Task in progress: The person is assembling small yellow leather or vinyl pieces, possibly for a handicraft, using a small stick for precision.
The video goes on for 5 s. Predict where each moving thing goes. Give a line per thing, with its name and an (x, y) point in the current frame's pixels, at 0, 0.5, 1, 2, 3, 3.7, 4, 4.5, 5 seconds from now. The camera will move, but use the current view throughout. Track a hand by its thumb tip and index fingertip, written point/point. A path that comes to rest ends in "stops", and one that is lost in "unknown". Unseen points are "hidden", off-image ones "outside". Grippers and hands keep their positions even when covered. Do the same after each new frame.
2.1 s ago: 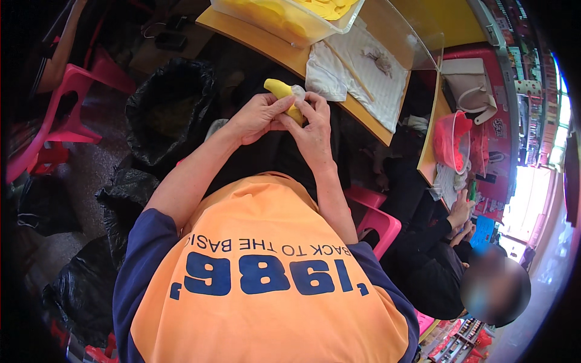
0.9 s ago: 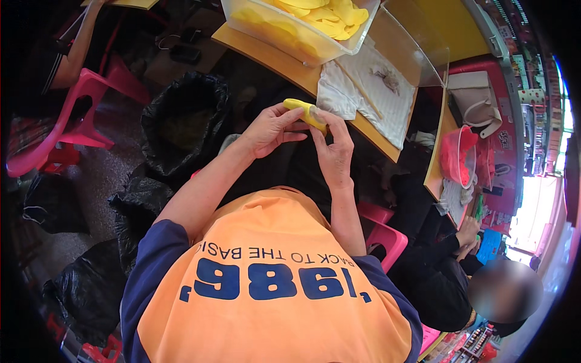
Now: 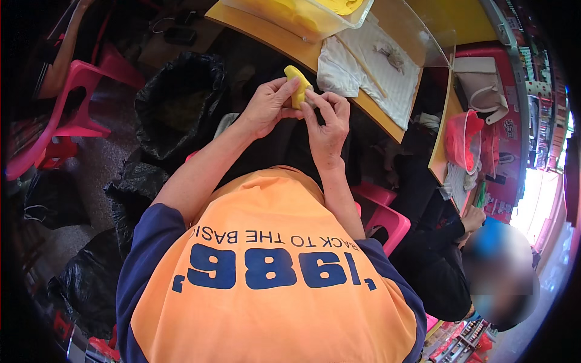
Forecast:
yellow fabric piece: (299, 85) (297, 87) (380, 70) (298, 104) (302, 90) (303, 85) (303, 85) (306, 92) (298, 107)
left hand: (292, 78)/(304, 85) (296, 80)/(305, 87) (293, 78)/(301, 86) (297, 85)/(310, 94) (301, 88)/(302, 83) (300, 87)/(302, 82) (301, 87)/(304, 81) (295, 81)/(307, 107) (300, 92)/(307, 100)
right hand: (305, 106)/(312, 93) (295, 109)/(304, 93) (366, 83)/(369, 79) (316, 118)/(310, 106) (310, 99)/(309, 97) (309, 101)/(310, 97) (311, 101)/(313, 97) (327, 108)/(329, 105) (315, 123)/(310, 110)

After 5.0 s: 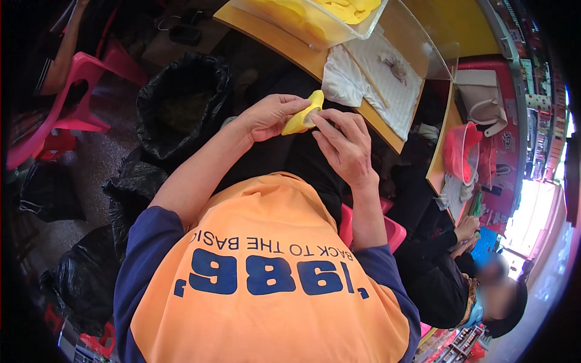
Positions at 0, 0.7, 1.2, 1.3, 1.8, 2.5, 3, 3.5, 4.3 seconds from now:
yellow fabric piece: (303, 114) (306, 101) (307, 98) (309, 96) (308, 102) (305, 95) (305, 95) (308, 98) (349, 83)
left hand: (306, 99)/(312, 108) (306, 94)/(306, 91) (308, 95)/(309, 87) (307, 95)/(309, 86) (306, 95)/(307, 89) (300, 87)/(303, 81) (300, 88)/(303, 81) (306, 94)/(306, 83) (296, 84)/(302, 85)
right hand: (320, 131)/(317, 118) (314, 111)/(317, 109) (312, 109)/(315, 106) (312, 108)/(314, 105) (316, 106)/(313, 101) (317, 104)/(322, 93) (316, 108)/(323, 105) (319, 100)/(320, 96) (363, 85)/(363, 88)

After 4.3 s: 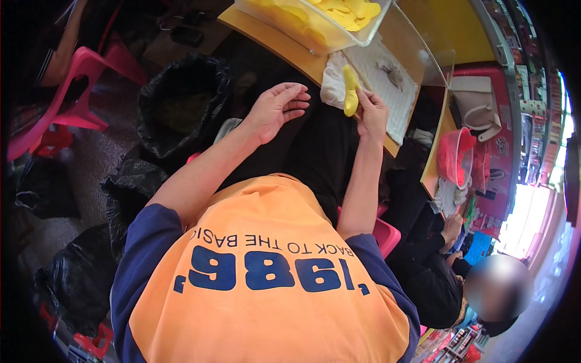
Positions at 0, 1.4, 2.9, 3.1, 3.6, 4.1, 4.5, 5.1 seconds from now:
yellow fabric piece: hidden hidden (300, 45) (316, 86) (324, 92) (313, 108) (308, 85) (288, 91)
left hand: (300, 88)/(306, 90) (193, 123)/(190, 120) (307, 57)/(313, 52) (310, 92)/(314, 88) (314, 99)/(310, 104) (308, 91)/(303, 101) (308, 95)/(307, 94) (294, 90)/(298, 83)
right hand: (364, 92)/(363, 94) (362, 120)/(363, 114) (322, 68)/(328, 45) (329, 85)/(326, 81) (329, 89)/(329, 85) (312, 98)/(310, 94) (314, 95)/(315, 95) (281, 109)/(283, 106)

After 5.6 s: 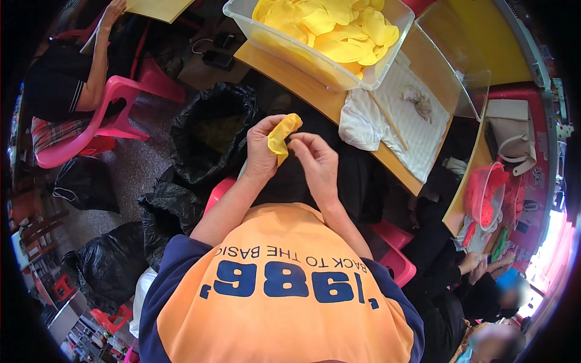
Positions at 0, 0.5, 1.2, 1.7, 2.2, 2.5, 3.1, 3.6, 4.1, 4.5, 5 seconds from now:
yellow fabric piece: (282, 136) (297, 140) (290, 142) (299, 157) (293, 144) (288, 142) (295, 145) (291, 142) (300, 136) (294, 138) (290, 137)
left hand: (287, 126)/(290, 118) (295, 137)/(298, 127) (291, 138)/(294, 134) (298, 147)/(310, 144) (297, 137)/(304, 135) (290, 130)/(295, 124) (290, 132)/(298, 128) (296, 133)/(300, 132) (292, 134)/(288, 132) (299, 138)/(297, 130) (300, 142)/(300, 129)
right hand: (292, 144)/(291, 141) (308, 133)/(308, 135) (296, 144)/(298, 140) (300, 144)/(298, 140) (309, 144)/(309, 136) (311, 140)/(313, 135) (307, 141)/(307, 140) (309, 139)/(310, 138) (297, 152)/(303, 151) (285, 159)/(292, 156) (300, 146)/(305, 140)

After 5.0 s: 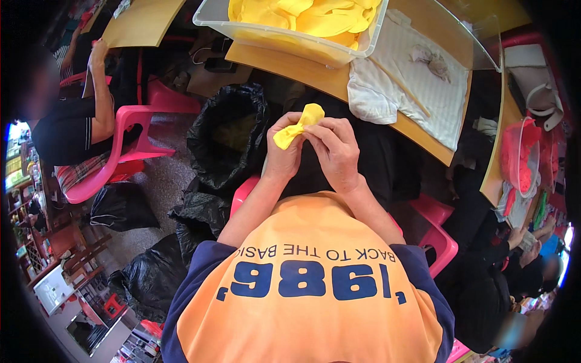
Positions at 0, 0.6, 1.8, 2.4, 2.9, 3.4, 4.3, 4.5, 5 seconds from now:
yellow fabric piece: (298, 127) (296, 131) (290, 133) (315, 128) (316, 124) (319, 141) (322, 119) (318, 120) (313, 132)
left hand: (309, 130)/(307, 117) (305, 130)/(310, 119) (302, 129)/(301, 119) (312, 141)/(321, 134) (314, 140)/(318, 135) (328, 152)/(339, 162) (304, 124)/(313, 116) (307, 121)/(315, 114) (297, 114)/(300, 120)
right hand: (310, 135)/(312, 127) (306, 141)/(307, 134) (307, 135)/(309, 133) (321, 129)/(315, 126) (323, 124)/(317, 122) (312, 127)/(307, 130) (351, 121)/(345, 121) (344, 125)/(341, 124) (343, 126)/(339, 124)

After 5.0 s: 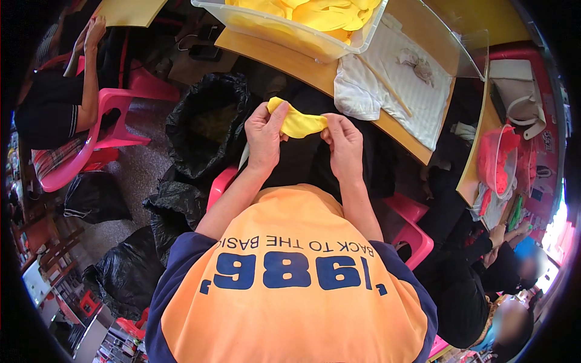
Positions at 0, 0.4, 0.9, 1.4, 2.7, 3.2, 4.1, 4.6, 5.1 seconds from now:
yellow fabric piece: (297, 123) (291, 114) (318, 112) (310, 125) (286, 99) (286, 100) (307, 114) (301, 109) (308, 110)
thin wooden stick: (386, 85) (386, 85) (386, 85) (386, 85) (343, 121) (330, 125) (327, 139) (320, 134) (318, 136)
left hand: (283, 103)/(285, 110) (270, 99)/(273, 104) (279, 97)/(294, 100) (292, 102)/(297, 102) (279, 96)/(288, 88) (281, 98)/(286, 92) (301, 105)/(311, 109) (285, 93)/(305, 95) (285, 96)/(291, 97)
right hand: (327, 119)/(323, 116) (344, 116)/(344, 114) (322, 121)/(323, 118) (318, 124)/(317, 121) (369, 151)/(367, 147) (359, 153)/(357, 149) (335, 147)/(332, 147) (326, 143)/(319, 143) (329, 147)/(331, 141)

